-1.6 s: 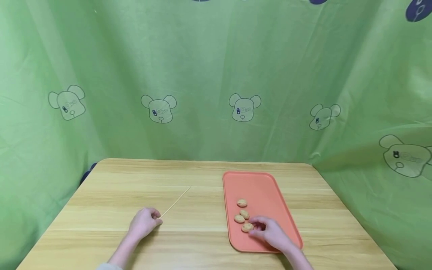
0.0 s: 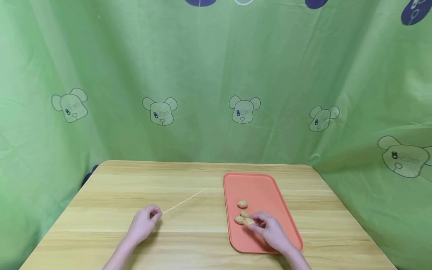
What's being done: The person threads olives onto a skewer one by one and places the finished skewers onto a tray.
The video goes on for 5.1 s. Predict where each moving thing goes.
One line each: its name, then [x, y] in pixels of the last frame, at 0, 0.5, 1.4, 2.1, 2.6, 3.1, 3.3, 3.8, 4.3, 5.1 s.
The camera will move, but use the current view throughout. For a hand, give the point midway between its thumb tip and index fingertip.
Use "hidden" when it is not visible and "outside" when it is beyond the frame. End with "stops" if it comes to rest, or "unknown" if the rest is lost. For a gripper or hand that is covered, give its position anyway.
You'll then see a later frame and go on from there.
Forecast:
thin wooden skewer: [178, 205] [185, 204] [196, 212] [199, 214] [201, 215] [202, 216] [203, 216] [204, 215] stops
yellow-green olive: [249, 223] [248, 218] [245, 209] [243, 210] [241, 211] stops
left hand: [173, 212] [177, 213] [183, 216] [184, 217] [186, 218] unknown
right hand: [258, 222] [257, 216] [254, 208] [252, 209] [250, 210] stops

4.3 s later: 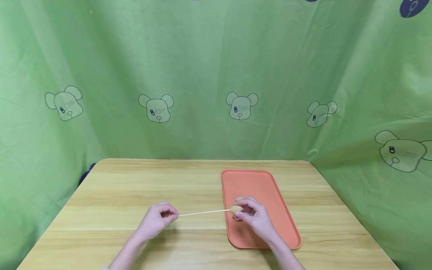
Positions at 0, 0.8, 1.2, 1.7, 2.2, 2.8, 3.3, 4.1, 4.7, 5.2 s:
thin wooden skewer: [204, 212] [205, 212] [204, 209] [205, 209] [204, 209] [207, 208] [209, 210] [213, 210] [216, 210] [217, 210]
yellow-green olive: [236, 209] [236, 208] [240, 207] [240, 207] [239, 206] [236, 206] [234, 207] [230, 208] [227, 209] [225, 210]
left hand: [190, 215] [191, 213] [189, 213] [189, 212] [188, 210] [190, 211] [193, 212] [196, 212] [199, 211] [201, 213]
right hand: [245, 208] [246, 207] [250, 206] [251, 206] [251, 206] [247, 205] [245, 205] [240, 207] [238, 207] [236, 208]

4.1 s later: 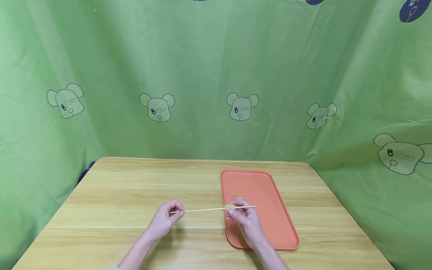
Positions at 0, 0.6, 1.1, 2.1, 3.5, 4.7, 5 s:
yellow-green olive: [229, 208] [227, 208] [224, 210] [219, 211] [213, 212] [206, 206] [202, 204]
left hand: [196, 211] [199, 211] [201, 212] [203, 213] [208, 214] [201, 208] [197, 206]
right hand: [240, 207] [238, 207] [235, 208] [230, 210] [225, 210] [234, 209] [246, 204]

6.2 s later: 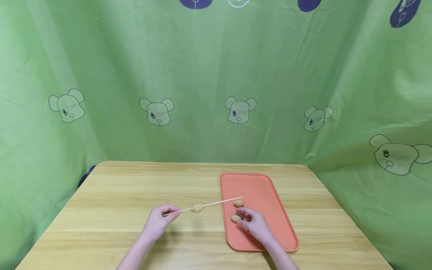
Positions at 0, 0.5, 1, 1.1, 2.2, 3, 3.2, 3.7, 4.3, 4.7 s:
thin wooden skewer: [204, 205] [204, 207] [205, 208] [205, 208] [197, 207] [195, 213] stops
yellow-green olive: [196, 208] [197, 209] [198, 210] [198, 210] [190, 210] [188, 215] stops
yellow-green olive: [236, 219] [235, 219] [236, 217] [236, 215] [234, 213] [241, 210] stops
left hand: [192, 211] [192, 212] [192, 212] [192, 212] [185, 213] [182, 216] stops
right hand: [246, 215] [242, 215] [243, 213] [244, 211] [243, 212] [249, 208] stops

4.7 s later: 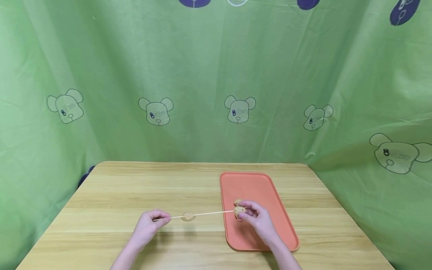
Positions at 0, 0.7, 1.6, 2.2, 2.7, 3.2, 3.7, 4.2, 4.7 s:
thin wooden skewer: [196, 214] [198, 215] [201, 215] [202, 215] [202, 215] [203, 216] [201, 216] [204, 217] [206, 217]
yellow-green olive: [188, 217] [191, 218] [193, 218] [195, 217] [196, 218] [196, 218] [194, 218] [197, 218] [198, 219]
yellow-green olive: [240, 211] [235, 212] [232, 211] [230, 211] [230, 212] [230, 212] [226, 213] [222, 215] [218, 216]
left hand: [182, 217] [185, 218] [188, 218] [190, 218] [190, 218] [190, 218] [189, 219] [191, 219] [193, 220]
right hand: [249, 208] [245, 209] [242, 210] [240, 210] [241, 211] [242, 212] [238, 213] [234, 214] [230, 215]

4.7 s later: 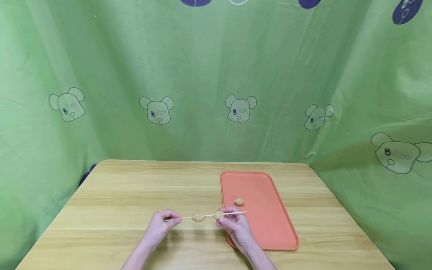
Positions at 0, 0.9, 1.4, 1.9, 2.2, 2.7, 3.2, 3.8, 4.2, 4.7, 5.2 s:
thin wooden skewer: [206, 216] [208, 217] [209, 218] [206, 215] [203, 212] [200, 210] [200, 210] [201, 211] [200, 210] [198, 210] [195, 211]
yellow-green olive: [198, 218] [201, 219] [202, 221] [198, 217] [196, 214] [192, 213] [193, 213] [194, 214] [193, 214] [191, 213] [188, 214]
yellow-green olive: [219, 214] [216, 217] [215, 218] [212, 215] [209, 213] [206, 211] [207, 210] [208, 211] [207, 211] [204, 211] [202, 212]
yellow-green olive: hidden hidden hidden hidden hidden [238, 214] [238, 214] [239, 213] [240, 212] [239, 209] [241, 205]
left hand: [193, 218] [196, 220] [198, 220] [194, 217] [191, 215] [188, 214] [189, 214] [190, 215] [189, 215] [186, 214] [183, 216]
right hand: [231, 214] [229, 216] [228, 217] [235, 210] [247, 203] [256, 200] [252, 209] [248, 212] [250, 210] [249, 209] [249, 204]

